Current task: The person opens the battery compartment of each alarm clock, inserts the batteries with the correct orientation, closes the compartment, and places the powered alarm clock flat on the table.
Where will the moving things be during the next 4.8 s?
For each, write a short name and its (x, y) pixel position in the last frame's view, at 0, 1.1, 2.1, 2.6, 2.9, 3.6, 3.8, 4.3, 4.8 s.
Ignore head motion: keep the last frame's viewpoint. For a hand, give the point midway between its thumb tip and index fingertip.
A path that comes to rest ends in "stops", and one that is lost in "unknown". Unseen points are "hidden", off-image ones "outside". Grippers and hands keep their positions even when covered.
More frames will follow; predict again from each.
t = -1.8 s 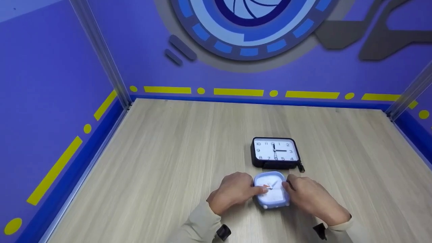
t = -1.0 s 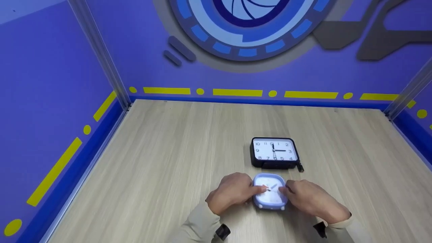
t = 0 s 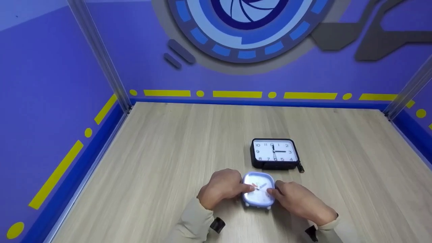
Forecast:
small light blue alarm clock: (258, 190) (238, 177) (225, 157) (221, 152) stops
left hand: (247, 192) (229, 182) (217, 161) (213, 157) (212, 156) (211, 158) (210, 158) (207, 153) (238, 155)
right hand: (273, 195) (253, 180) (238, 161) (233, 158) (232, 157) (235, 159) (237, 159) (249, 156) (266, 157)

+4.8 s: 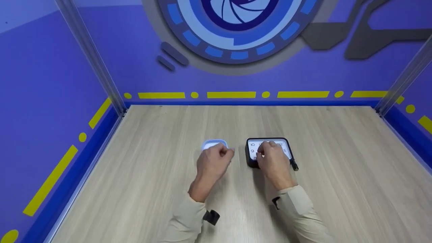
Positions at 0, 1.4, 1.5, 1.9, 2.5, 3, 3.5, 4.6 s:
black rectangular alarm clock: (269, 151) (269, 152) (269, 152) (268, 155) (268, 159) (269, 166) (269, 173) (264, 182)
left hand: (233, 155) (251, 157) (251, 158) (250, 161) (249, 166) (249, 172) (248, 178) (243, 185)
right hand: (261, 156) (294, 153) (294, 153) (295, 157) (296, 162) (297, 168) (297, 177) (291, 185)

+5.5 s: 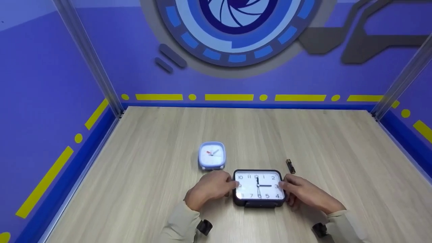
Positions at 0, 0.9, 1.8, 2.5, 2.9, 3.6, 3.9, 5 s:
black rectangular alarm clock: (259, 188) (261, 185) (261, 183) (265, 181) stops
left hand: (236, 189) (240, 185) (241, 180) (247, 178) (249, 180) (253, 180) (254, 181) (256, 181)

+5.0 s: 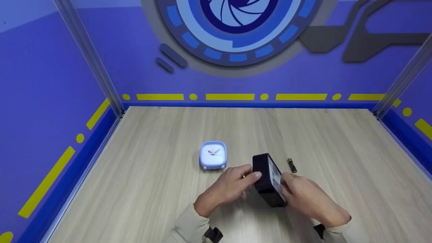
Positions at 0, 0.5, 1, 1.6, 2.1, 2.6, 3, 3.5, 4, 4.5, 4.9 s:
black rectangular alarm clock: (269, 180) (268, 180) (268, 180) (268, 180) (269, 180) (269, 181) (270, 182) (272, 182) (275, 182) (278, 182) (280, 182)
left hand: (258, 180) (259, 180) (263, 180) (264, 179) (265, 179) (265, 179) (267, 181) (264, 185) (262, 190) (263, 192) (263, 195)
right hand: (284, 188) (281, 188) (277, 190) (280, 187) (280, 181) (280, 180) (280, 180) (282, 179) (292, 182) (295, 170) (298, 168)

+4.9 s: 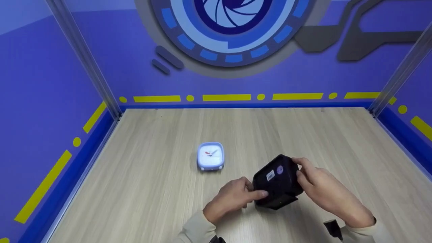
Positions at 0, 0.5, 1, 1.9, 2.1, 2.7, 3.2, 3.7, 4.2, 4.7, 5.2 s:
black rectangular alarm clock: (277, 182) (278, 183) (274, 186) (272, 188) (272, 189) (269, 189) (266, 189) (265, 190) (263, 191) stops
black battery compartment cover: hidden hidden hidden hidden hidden (272, 201) (268, 202) (267, 202) (264, 204) stops
left hand: (261, 195) (260, 198) (260, 198) (259, 199) (258, 198) (254, 196) (251, 195) (249, 194) (247, 192) (245, 189) (245, 188)
right hand: (295, 168) (299, 175) (298, 183) (299, 184) (299, 185) (297, 187) (293, 187) (292, 189) (290, 191) stops

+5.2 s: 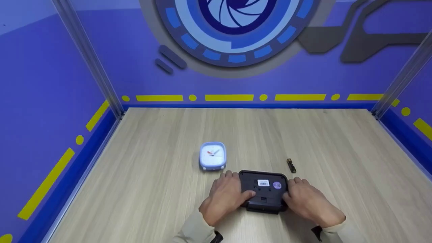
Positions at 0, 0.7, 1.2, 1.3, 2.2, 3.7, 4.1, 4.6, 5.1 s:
right hand: (290, 192) (280, 190) (266, 203) (266, 202) (268, 197) (270, 197) (270, 197) (269, 196) (265, 192)

